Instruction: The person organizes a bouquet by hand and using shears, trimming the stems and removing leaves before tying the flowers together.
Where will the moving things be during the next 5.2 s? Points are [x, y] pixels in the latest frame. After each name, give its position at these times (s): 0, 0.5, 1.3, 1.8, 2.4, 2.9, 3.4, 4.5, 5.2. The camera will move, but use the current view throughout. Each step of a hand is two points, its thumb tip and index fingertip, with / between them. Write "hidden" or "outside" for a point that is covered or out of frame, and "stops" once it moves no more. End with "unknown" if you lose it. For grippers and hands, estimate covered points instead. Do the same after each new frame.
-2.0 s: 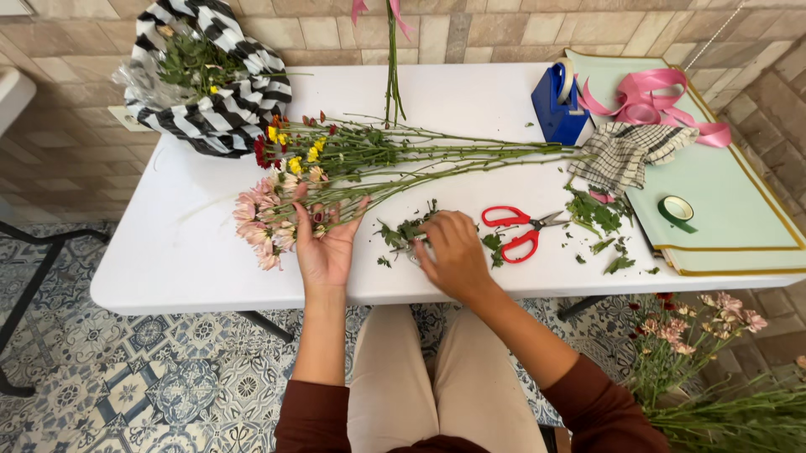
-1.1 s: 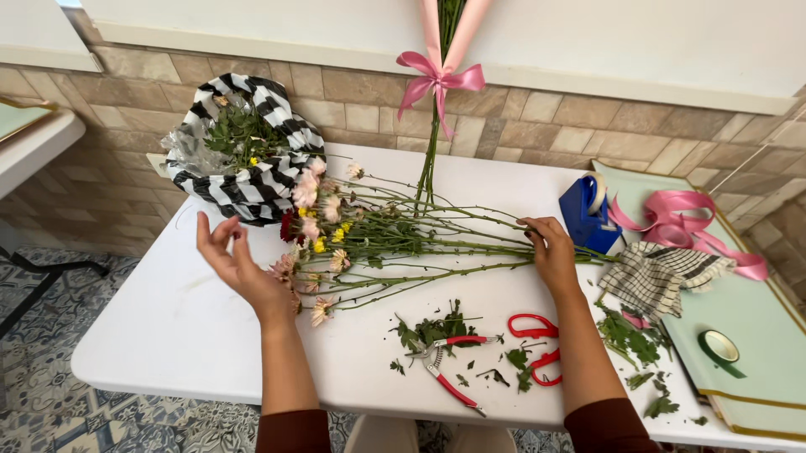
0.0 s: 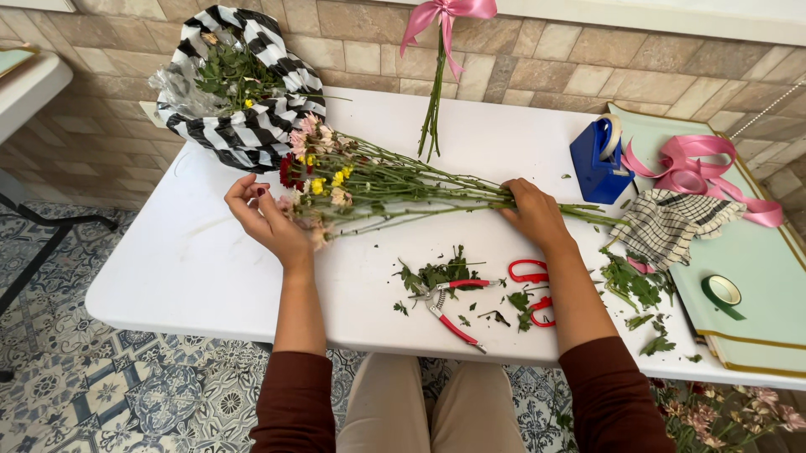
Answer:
bunch of pink, yellow and red flowers: [409, 186] [395, 159] [390, 163] [381, 159] [324, 175] [303, 179] [318, 181] [310, 183] [323, 178]
red-handled pruning shears: [448, 302] [448, 302] [448, 302] [448, 302] [448, 302] [452, 312] [477, 298] [561, 221] [561, 221]
small pile of green leaf trimmings: [437, 274] [437, 274] [437, 274] [437, 274] [437, 274] [437, 274] [437, 274] [433, 280] [522, 301]
left hand: [260, 191]/[255, 178] [276, 196]/[259, 186] [286, 227]/[269, 210] [466, 210]/[427, 173] [402, 156]/[398, 153] [375, 160]/[370, 159] [388, 169]/[384, 168] [380, 160]/[374, 160] [387, 164]/[381, 162]
right hand: [500, 212]/[503, 189] [504, 195]/[508, 185] [511, 180]/[520, 175] [508, 181]/[516, 177] [549, 188]/[558, 164] [448, 343]/[455, 276] [476, 309]/[492, 276] [409, 295]/[447, 247] [477, 304]/[478, 299]

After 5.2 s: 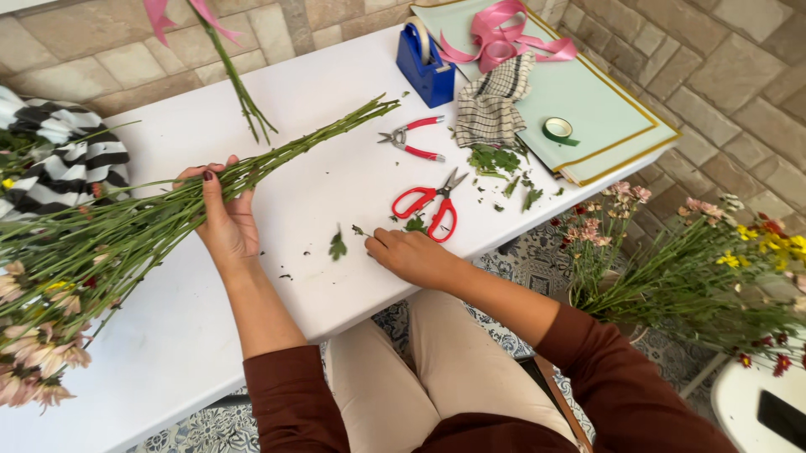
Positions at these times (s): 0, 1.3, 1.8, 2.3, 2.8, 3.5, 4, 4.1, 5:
bunch of pink, yellow and red flowers: [139, 224] [134, 231] [146, 226] [167, 220] [51, 89] outside outside outside outside
red loop-handled scissors: [432, 205] [432, 205] [451, 192] [475, 186] stops
small pile of green leaf trimmings: [413, 226] [413, 231] [444, 205] [453, 198] [462, 190] stops
left hand: [203, 172]/[197, 173] [200, 174]/[196, 176] [225, 173]/[220, 174] [255, 174]/[251, 173] [127, 72]/[83, 30] outside [221, 8]/outside [251, 25]/outside [290, 48]/[245, 43]
right hand: [376, 252]/[374, 247] [302, 280]/[294, 256] [424, 236]/[412, 222] [401, 187]/[391, 150] [291, 187]/[325, 188] [236, 132]/[245, 131] [243, 119]/[250, 104] [252, 127]/[257, 119] [278, 136]/[273, 88]

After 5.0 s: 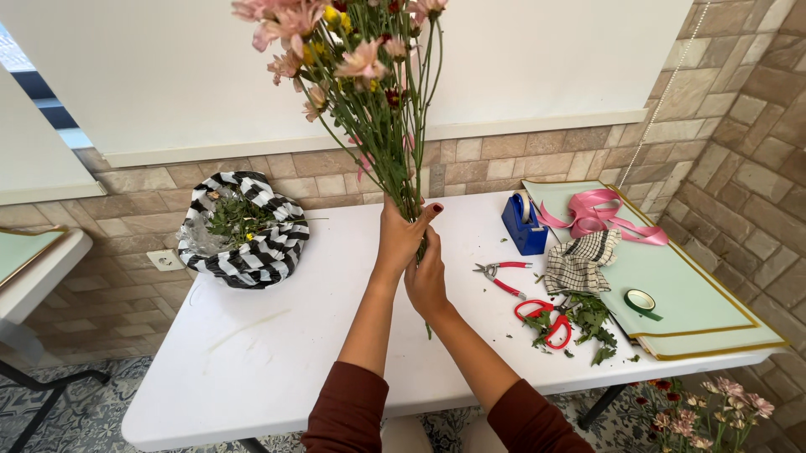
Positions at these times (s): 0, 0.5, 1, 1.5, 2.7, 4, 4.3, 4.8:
bunch of pink, yellow and red flowers: [393, 145] [407, 153] [419, 152] [417, 148] [422, 152] [452, 132] [509, 129] [452, 163]
left hand: [440, 204]/[415, 195] [406, 194]/[432, 180] [386, 197]/[405, 186] [404, 188]/[418, 184] [411, 186]/[404, 189] [375, 165]/[383, 154] [331, 175]/[329, 163] [384, 193]/[392, 181]
right hand: [415, 248]/[422, 221] [433, 237]/[415, 237] [432, 238]/[423, 237] [432, 241]/[421, 237] [439, 238]/[425, 237] [437, 199]/[427, 200] [490, 167]/[481, 167] [442, 236]/[434, 233]

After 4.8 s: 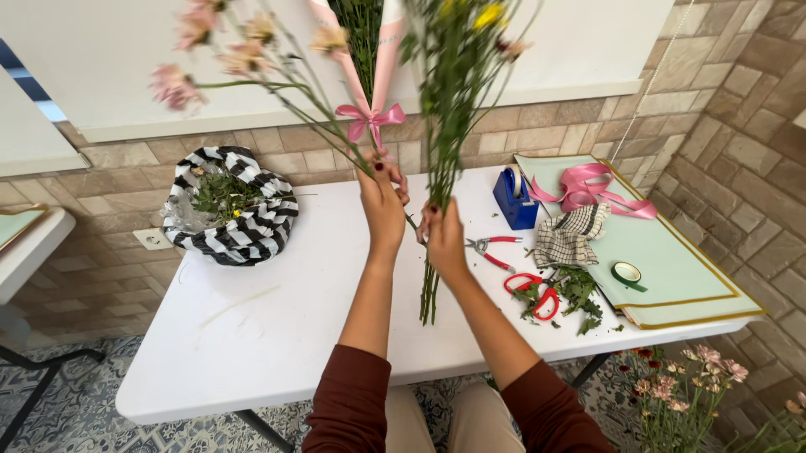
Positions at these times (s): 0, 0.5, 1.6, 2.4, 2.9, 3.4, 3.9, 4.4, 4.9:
bunch of pink, yellow and red flowers: [446, 132] [408, 105] [396, 115] [399, 126] [409, 150] [402, 187] [416, 232] [419, 242] [415, 231]
left hand: [376, 162]/[385, 150] [385, 143]/[394, 127] [413, 142]/[380, 122] [402, 186]/[407, 170] [414, 211]/[429, 205] [411, 236]/[422, 227] [419, 284]/[431, 274] [425, 289]/[436, 281] [421, 283]/[445, 273]
right hand: [435, 208]/[427, 205] [415, 202]/[404, 201] [413, 226]/[395, 233] [415, 230]/[399, 237] [422, 263]/[406, 270] [438, 253]/[443, 231] [436, 325]/[428, 323] [434, 335]/[431, 331] [438, 337]/[431, 348]

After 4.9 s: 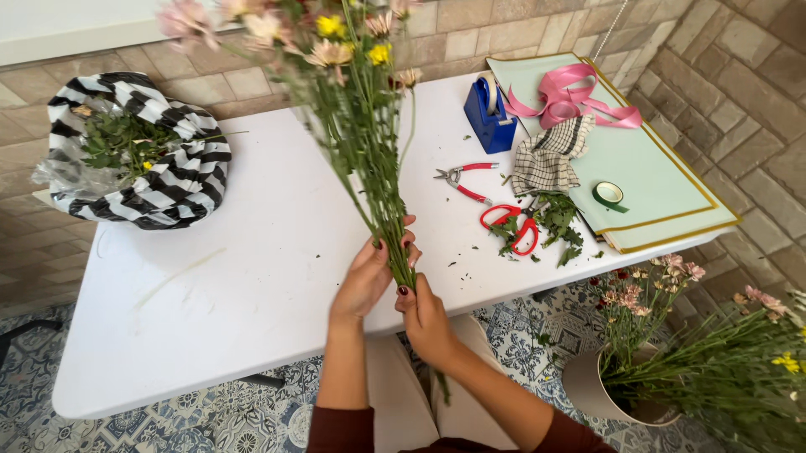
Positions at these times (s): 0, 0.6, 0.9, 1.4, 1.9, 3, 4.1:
bunch of pink, yellow and red flowers: [371, 170] [276, 245] [250, 261] [252, 259] [251, 262] [256, 258] [269, 250]
left hand: [384, 237]/[412, 219] [362, 231]/[352, 222] [345, 235]/[333, 231] stops
right hand: [410, 287]/[403, 299] [396, 224]/[406, 233] [377, 236]/[385, 231] [377, 240]/[378, 230] [374, 236]/[371, 233] [384, 232]/[376, 228] [400, 238]/[380, 230]

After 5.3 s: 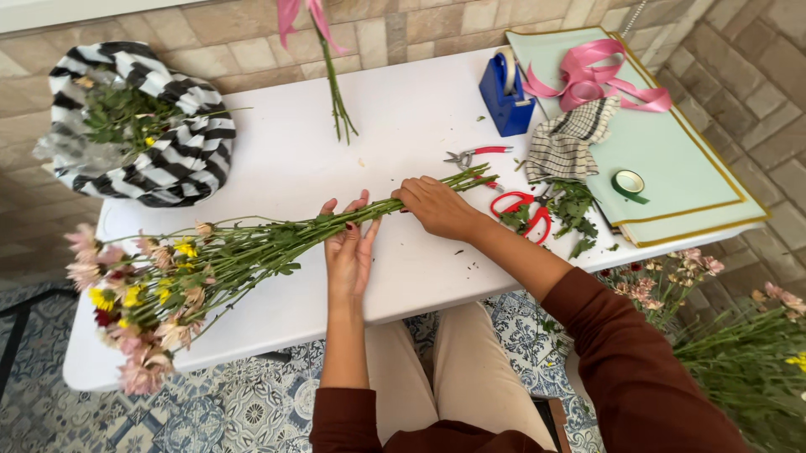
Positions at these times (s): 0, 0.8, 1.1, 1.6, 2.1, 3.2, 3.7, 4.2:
strip of clear tape: hidden hidden [522, 98] [535, 122] [535, 164] [397, 168] [382, 215] [393, 224]
left hand: [351, 219]/[339, 204] [362, 218]/[359, 217] stops
right hand: [399, 205]/[400, 197] [510, 95]/[526, 93] [514, 87]/[531, 87] [537, 128]/[534, 132] [542, 165]/[537, 171] [398, 155]/[396, 164] [392, 203]/[396, 213] [405, 219]/[411, 231]

